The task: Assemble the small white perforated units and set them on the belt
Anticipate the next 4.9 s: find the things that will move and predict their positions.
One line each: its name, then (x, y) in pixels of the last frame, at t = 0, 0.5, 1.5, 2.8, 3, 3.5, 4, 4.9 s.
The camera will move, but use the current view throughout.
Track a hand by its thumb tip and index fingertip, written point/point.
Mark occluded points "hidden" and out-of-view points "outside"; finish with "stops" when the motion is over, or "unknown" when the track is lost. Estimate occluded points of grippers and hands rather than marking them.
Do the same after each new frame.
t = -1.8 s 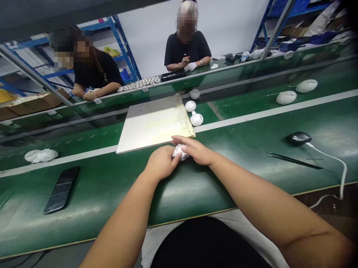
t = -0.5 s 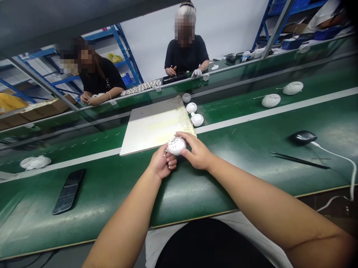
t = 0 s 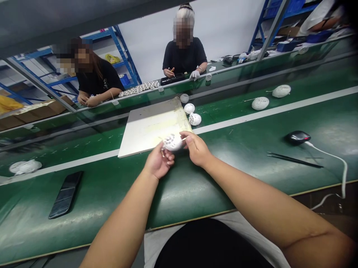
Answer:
white perforated unit: (173, 142) (128, 148) (34, 160) stops
white perforated unit: (195, 119) (193, 116) (171, 144) (173, 147) (174, 151) (182, 160) (143, 138) (84, 143)
white perforated unit: (189, 109) (189, 109) (189, 109) (189, 109) (189, 109) (189, 109) (189, 109) (183, 122)
right hand: (186, 137)/(179, 135) (191, 121)/(195, 112) (176, 150)/(175, 137) (172, 158)/(173, 139) (175, 162)/(174, 138) (183, 142)/(175, 140) (180, 132)/(180, 126) (185, 127)/(179, 113)

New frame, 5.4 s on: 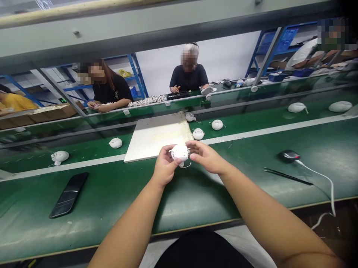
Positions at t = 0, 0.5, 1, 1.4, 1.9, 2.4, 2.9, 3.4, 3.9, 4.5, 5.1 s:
white perforated unit: (180, 153) (180, 164) (187, 171) (180, 157) (192, 169) (192, 169) (193, 170) (125, 144) stops
white perforated unit: (198, 134) (198, 134) (198, 134) (198, 134) (198, 134) (198, 134) (198, 134) (198, 134) (186, 157) (179, 162) (188, 165)
left hand: (183, 160)/(176, 149) (174, 153)/(186, 158) (183, 157)/(191, 165) (171, 151)/(181, 150) (201, 179)/(198, 160) (203, 181)/(198, 163) (202, 177)/(200, 162) (124, 135)/(122, 140) (173, 144)/(179, 140) (175, 152)/(185, 154) (183, 154)/(191, 158)
right hand: (189, 155)/(185, 145) (189, 148)/(187, 150) (189, 151)/(183, 148) (179, 171)/(180, 146) (190, 153)/(180, 152) (186, 156)/(181, 156) (189, 153)/(182, 151) (197, 139)/(201, 129) (187, 147)/(183, 154) (191, 145)/(184, 152) (191, 146)/(183, 147)

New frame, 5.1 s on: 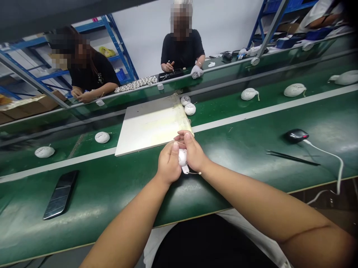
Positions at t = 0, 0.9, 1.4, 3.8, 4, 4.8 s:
white perforated unit: (182, 157) (181, 155) (184, 157) (67, 141) stops
white perforated unit: (190, 109) (190, 109) (190, 109) (200, 123) (199, 130) (197, 141)
left hand: (176, 144)/(186, 148) (186, 161)/(187, 145) (189, 165)/(189, 146) unknown
right hand: (185, 134)/(177, 135) (184, 145)/(177, 139) (183, 137)/(176, 142) (204, 123)/(201, 118) (200, 127)/(195, 125) (204, 125)/(194, 130)

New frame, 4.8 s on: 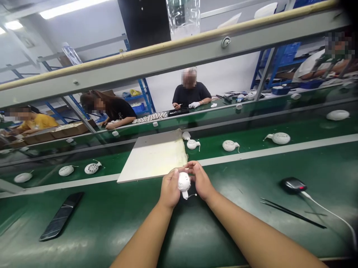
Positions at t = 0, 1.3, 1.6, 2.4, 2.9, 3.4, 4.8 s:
white perforated unit: (183, 182) (179, 190) (179, 192) (110, 161) (93, 179) stops
white perforated unit: (186, 136) (186, 136) (186, 136) (185, 135) (187, 140) (186, 156) (175, 186)
white perforated unit: (192, 144) (192, 144) (192, 144) (192, 144) (180, 147) (189, 169) hidden
left hand: (179, 171)/(189, 171) (189, 193)/(192, 178) (195, 196)/(196, 181) (113, 158)/(107, 159) (135, 174)/(135, 169) (179, 182)/(174, 166) (171, 170)/(179, 180)
right hand: (194, 165)/(187, 168) (190, 171)/(187, 165) (185, 176)/(181, 171) (186, 138)/(188, 137) (185, 149)/(188, 144) (196, 170)/(193, 162) (190, 194)/(183, 175)

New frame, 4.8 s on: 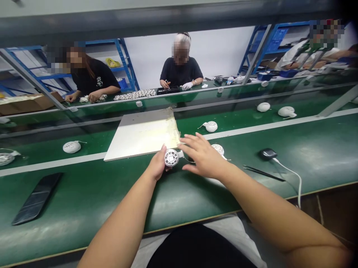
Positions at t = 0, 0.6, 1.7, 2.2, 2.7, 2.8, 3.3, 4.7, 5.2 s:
white perforated unit: (172, 157) (170, 157) (178, 153) (193, 159) (109, 140) (103, 139) (108, 135) stops
white perforated unit: hidden (212, 159) (212, 159) (212, 159) (208, 159) (207, 159) (191, 151) (184, 154) (193, 156)
left hand: (166, 144)/(173, 155) (166, 148)/(174, 151) (171, 153)/(178, 148) (195, 174)/(193, 156) unknown
right hand: (185, 165)/(178, 148) (178, 151)/(174, 154) (176, 167)/(179, 140) (189, 146)/(182, 140) (205, 164)/(198, 151) (207, 164)/(198, 154) (186, 148)/(186, 138) (183, 148)/(179, 144) (194, 147)/(187, 136)

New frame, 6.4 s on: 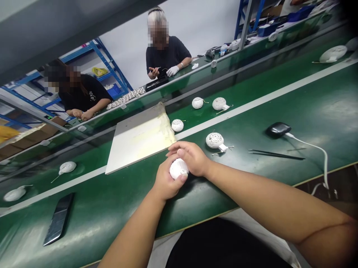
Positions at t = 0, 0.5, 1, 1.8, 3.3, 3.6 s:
white perforated unit: (178, 169) (175, 170) (101, 157) (72, 169) stops
white perforated unit: (177, 125) (177, 125) (177, 125) (174, 139) (170, 154) (178, 163)
left hand: (189, 175)/(185, 157) (181, 170)/(179, 157) (97, 149)/(96, 152) (165, 130)/(172, 134) (158, 150)/(169, 144) (182, 171)/(181, 152)
right hand: (174, 151)/(170, 152) (171, 149)/(169, 153) (169, 161)/(167, 158) (174, 149)/(174, 129) (170, 170)/(166, 143) (177, 147)/(171, 142)

